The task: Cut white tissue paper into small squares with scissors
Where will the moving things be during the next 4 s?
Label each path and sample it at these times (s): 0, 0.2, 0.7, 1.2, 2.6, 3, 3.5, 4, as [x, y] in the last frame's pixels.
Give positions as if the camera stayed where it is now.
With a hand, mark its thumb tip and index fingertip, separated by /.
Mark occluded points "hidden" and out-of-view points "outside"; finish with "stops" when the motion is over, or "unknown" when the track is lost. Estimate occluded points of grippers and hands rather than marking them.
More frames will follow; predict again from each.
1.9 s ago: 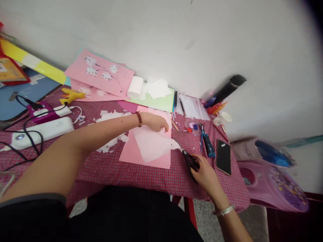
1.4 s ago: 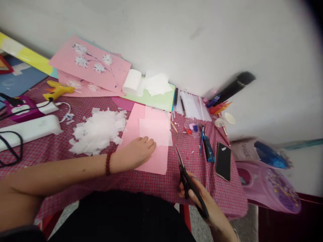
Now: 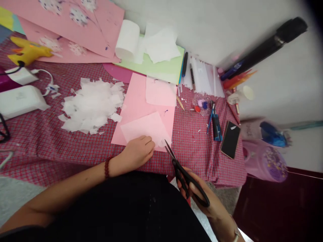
black-handled scissors: [184, 175] [182, 169] [179, 166] [179, 163] [175, 156] [175, 155] [173, 146] [172, 145]
right hand: [190, 182]/[177, 168] [187, 176]/[175, 163] [179, 170]/[173, 160] [181, 168]/[173, 159] [172, 159]/[168, 153] [174, 159]/[168, 154] [172, 149]/[168, 148] [169, 148]/[166, 145]

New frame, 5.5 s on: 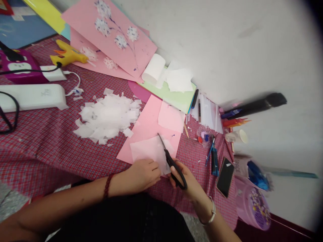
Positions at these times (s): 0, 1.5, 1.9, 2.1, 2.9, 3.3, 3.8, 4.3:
black-handled scissors: [172, 164] [170, 154] [156, 138] [153, 135] [155, 133] [152, 136] stops
white tissue sheet: [149, 153] [147, 162] stops
narrow white tissue strip: hidden [140, 104] [128, 103] [129, 106] [129, 104] [130, 105] [131, 107] [125, 98]
left hand: [159, 179]/[156, 177] [143, 102]/[139, 105] [122, 105]/[120, 105] [124, 108]/[122, 109] [128, 105]/[122, 108] [131, 106]/[127, 112] [133, 107]/[129, 113] [127, 103]/[127, 101]
right hand: [171, 166]/[167, 164] [176, 159]/[162, 158] [162, 142]/[148, 144] [159, 140]/[146, 141] [160, 135]/[147, 138] [158, 140]/[145, 142] [156, 136]/[148, 144] [156, 138]/[146, 141]

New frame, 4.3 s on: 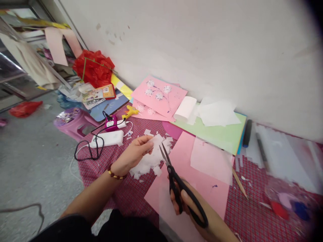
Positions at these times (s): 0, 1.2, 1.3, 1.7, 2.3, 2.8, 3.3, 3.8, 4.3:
black-handled scissors: [177, 183] [180, 177] [175, 180] [175, 179] [176, 181] [179, 178] [175, 178] stops
narrow white tissue strip: [155, 141] [155, 137] [155, 138] [160, 143] [154, 136] [151, 134] [157, 142] [159, 143] [155, 141]
left hand: [155, 145]/[157, 142] [153, 141]/[155, 129] [153, 141]/[155, 128] [161, 150]/[164, 136] [151, 142]/[155, 128] [151, 138]/[151, 128] [158, 147]/[160, 132] [159, 150]/[163, 136] [155, 144]/[156, 133]
right hand: [181, 188]/[172, 187] [185, 183]/[172, 179] [181, 187]/[169, 182] [178, 185]/[168, 183] [191, 187]/[168, 180] [191, 181]/[169, 176] [181, 189]/[168, 179] [174, 183]/[173, 190] [175, 188]/[167, 181]

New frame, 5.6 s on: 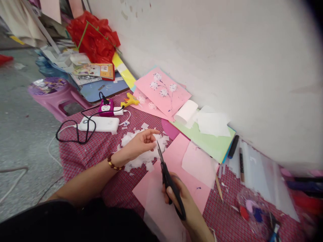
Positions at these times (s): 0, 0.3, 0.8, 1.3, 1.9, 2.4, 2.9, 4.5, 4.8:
black-handled scissors: [168, 178] [168, 178] [170, 177] [173, 178] [210, 181] outside outside hidden hidden
white tissue sheet: [158, 207] [158, 207] [158, 207] [158, 207] [158, 207] [158, 207] [164, 212] [162, 209] [160, 225]
narrow white tissue strip: [156, 141] [156, 141] [153, 142] [153, 147] hidden hidden hidden hidden hidden
left hand: [157, 146]/[160, 135] [156, 146]/[160, 135] [154, 144]/[163, 139] [155, 153]/[165, 148] [145, 134]/[147, 115] [177, 205]/[182, 192] [146, 209]/[148, 210] [155, 192]/[158, 192] [157, 216]/[172, 224]
right hand: [166, 185]/[161, 177] [163, 182]/[162, 175] [175, 185]/[162, 178] [185, 186]/[162, 178] [226, 200]/[192, 175] outside outside unknown

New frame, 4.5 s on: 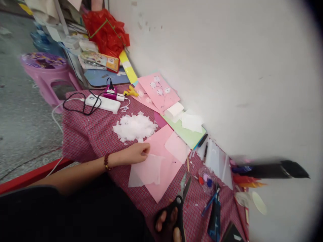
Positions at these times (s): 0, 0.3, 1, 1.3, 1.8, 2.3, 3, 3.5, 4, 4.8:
black-handled scissors: hidden hidden [205, 185] [222, 159] [217, 158] stops
white tissue sheet: [146, 170] [144, 177] [142, 170] [145, 173] [146, 173] [147, 155] [154, 167] [154, 168] [150, 165] [152, 164]
blue and black utility knife: [215, 218] [215, 218] [215, 218] [215, 218] [215, 218] [216, 213] [222, 235] [173, 211] [169, 202] [171, 214]
left hand: [143, 155]/[146, 156] [143, 167]/[153, 172] [141, 153]/[154, 149] [142, 165]/[157, 157] [152, 162]/[160, 155] [153, 146]/[157, 139] [145, 160]/[153, 150] [136, 166]/[151, 170] [137, 164]/[143, 162] [156, 154]/[163, 151]

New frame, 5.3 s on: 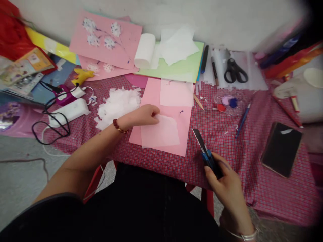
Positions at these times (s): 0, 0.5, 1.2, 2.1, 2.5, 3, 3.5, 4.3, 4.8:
white tissue sheet: [160, 132] [168, 131] [163, 135] [165, 135] [163, 135] [165, 138] [165, 138] [170, 136] [171, 135]
blue and black utility knife: [207, 155] [209, 155] [201, 160] [197, 152] [192, 148] [189, 154] [188, 155] [191, 153] [192, 153]
left hand: [154, 120]/[152, 119] [166, 145]/[165, 148] [162, 151]/[170, 139] [163, 151]/[162, 153] [163, 152]/[162, 155] [160, 157]/[163, 152] [162, 155]/[162, 157] [165, 141]/[163, 145] [164, 140]/[163, 143]
right hand: [206, 165]/[207, 153] [207, 165]/[208, 153] [203, 171]/[201, 156] [205, 161]/[203, 149] [202, 153]/[196, 144] [199, 159]/[192, 149] [199, 161]/[194, 150] [202, 159]/[197, 148] [203, 161]/[200, 151]

